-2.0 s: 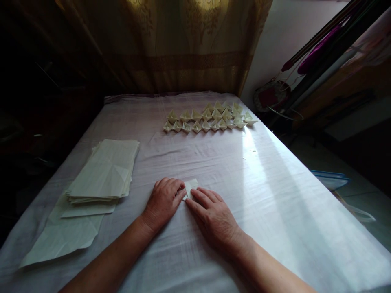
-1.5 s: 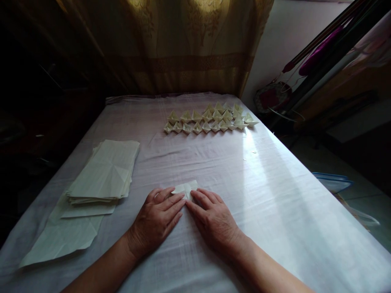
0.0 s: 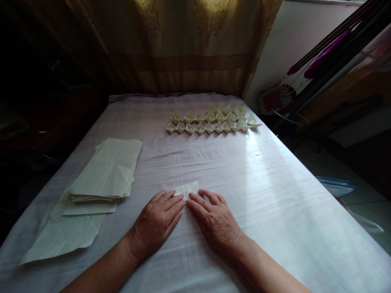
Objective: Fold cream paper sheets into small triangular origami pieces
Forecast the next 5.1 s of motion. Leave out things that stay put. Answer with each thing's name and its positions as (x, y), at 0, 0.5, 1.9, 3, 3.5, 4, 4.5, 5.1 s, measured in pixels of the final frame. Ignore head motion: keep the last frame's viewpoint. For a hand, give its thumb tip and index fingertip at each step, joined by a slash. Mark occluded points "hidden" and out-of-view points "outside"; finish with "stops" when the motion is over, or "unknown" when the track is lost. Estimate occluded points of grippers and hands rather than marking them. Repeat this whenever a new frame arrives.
left hand: (180, 212)/(187, 201) (180, 211)/(187, 201) (178, 212)/(186, 201) (167, 208)/(173, 198) (177, 208)/(188, 198) (178, 210)/(190, 200) (178, 212)/(190, 202) (180, 214)/(190, 203)

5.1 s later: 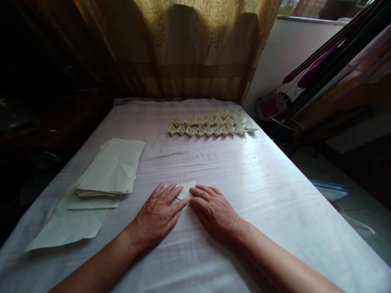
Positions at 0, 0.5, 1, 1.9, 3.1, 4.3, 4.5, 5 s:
small folded cream paper piece: (186, 190) (185, 190) (184, 193) (185, 178) (181, 182) (179, 185) stops
left hand: (179, 211)/(189, 201) (179, 223)/(187, 202) (173, 213)/(175, 197) (175, 185)/(184, 183) (177, 190)/(178, 187) (174, 198)/(178, 187) (174, 196)/(177, 188) (172, 193)/(177, 188)
right hand: (197, 207)/(189, 202) (194, 204)/(185, 198) (194, 201)/(187, 198) (199, 191)/(193, 186) (180, 189)/(183, 193) (187, 190)/(183, 186) (186, 188)/(184, 187) (186, 185)/(186, 189)

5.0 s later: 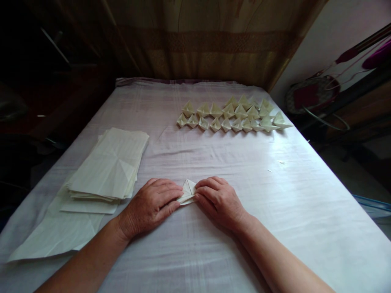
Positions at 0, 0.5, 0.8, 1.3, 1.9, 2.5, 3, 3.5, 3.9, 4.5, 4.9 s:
left hand: (179, 203)/(184, 196) (180, 203)/(186, 197) (185, 199)/(189, 196) (179, 198)/(180, 198) (176, 191)/(171, 196) (175, 190)/(172, 193) (175, 189)/(176, 189) (176, 189)/(176, 190) (181, 189)/(174, 190) (179, 190)/(185, 178) (186, 193)/(190, 186)
right hand: (195, 195)/(195, 197) (196, 195)/(195, 198) (195, 201)/(192, 195) (200, 195)/(200, 198) (200, 190)/(203, 196) (201, 188)/(202, 194) (197, 190)/(195, 191) (201, 188)/(202, 190) (203, 187)/(202, 189) (202, 188)/(200, 186) (201, 190)/(199, 182)

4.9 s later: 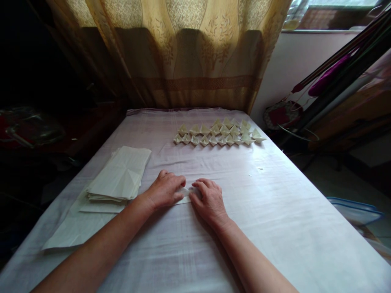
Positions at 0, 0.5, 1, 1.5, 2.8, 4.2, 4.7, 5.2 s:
small folded cream paper piece: (186, 195) (188, 184) (186, 187) (183, 198) stops
left hand: (181, 195)/(184, 189) (190, 182)/(184, 183) (180, 187)/(182, 175) (173, 205)/(176, 206) (173, 200)/(170, 203) (175, 199)/(177, 200) (172, 200)/(172, 201) (179, 198)/(175, 193)
right hand: (193, 193)/(192, 186) (190, 193)/(196, 175) (198, 187)/(192, 189) (190, 203)/(186, 204) (194, 194)/(198, 200) (198, 196)/(200, 197) stops

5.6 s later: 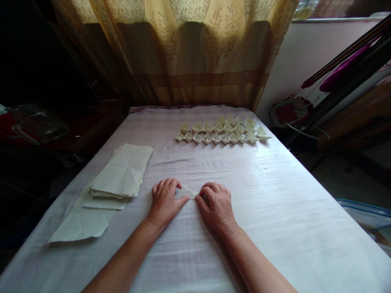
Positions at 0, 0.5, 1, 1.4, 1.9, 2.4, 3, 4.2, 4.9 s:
left hand: (184, 195)/(181, 189) (185, 196)/(186, 197) (182, 195)/(190, 197) (184, 208)/(194, 203) (185, 209)/(195, 202) (186, 210)/(195, 202) (161, 197)/(174, 191) (169, 199)/(178, 194) (175, 202)/(183, 199)
right hand: (199, 195)/(200, 197) (202, 195)/(199, 184) (201, 197)/(196, 196) (197, 198)/(194, 199) (198, 197)/(197, 196) (203, 194)/(199, 195) (185, 213)/(191, 207) (185, 205)/(190, 204) (196, 196)/(190, 192)

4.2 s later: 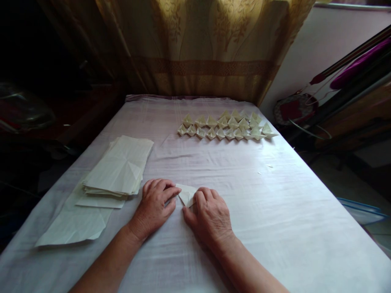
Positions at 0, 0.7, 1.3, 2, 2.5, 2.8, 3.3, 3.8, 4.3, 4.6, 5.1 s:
small folded cream paper piece: (187, 195) (192, 188) (192, 188) (191, 188) (191, 187) (190, 186) (190, 189) (190, 189) (193, 192) stops
left hand: (172, 197)/(181, 192) (178, 201)/(187, 197) (185, 200)/(190, 198) (183, 196)/(185, 198) (180, 196)/(183, 195) (178, 195)/(183, 192) (179, 194)/(183, 186) (180, 194)/(183, 186) (181, 197)/(193, 191) (181, 199)/(194, 193) (188, 196)/(190, 197)
right hand: (188, 204)/(194, 203) (201, 195)/(195, 191) (200, 194)/(195, 189) (191, 198)/(190, 197) (190, 197)/(191, 197) (191, 196)/(191, 196) (200, 191)/(197, 184) (200, 194)/(195, 184) (200, 193)/(195, 187) (201, 193)/(199, 186) (203, 188)/(198, 181)

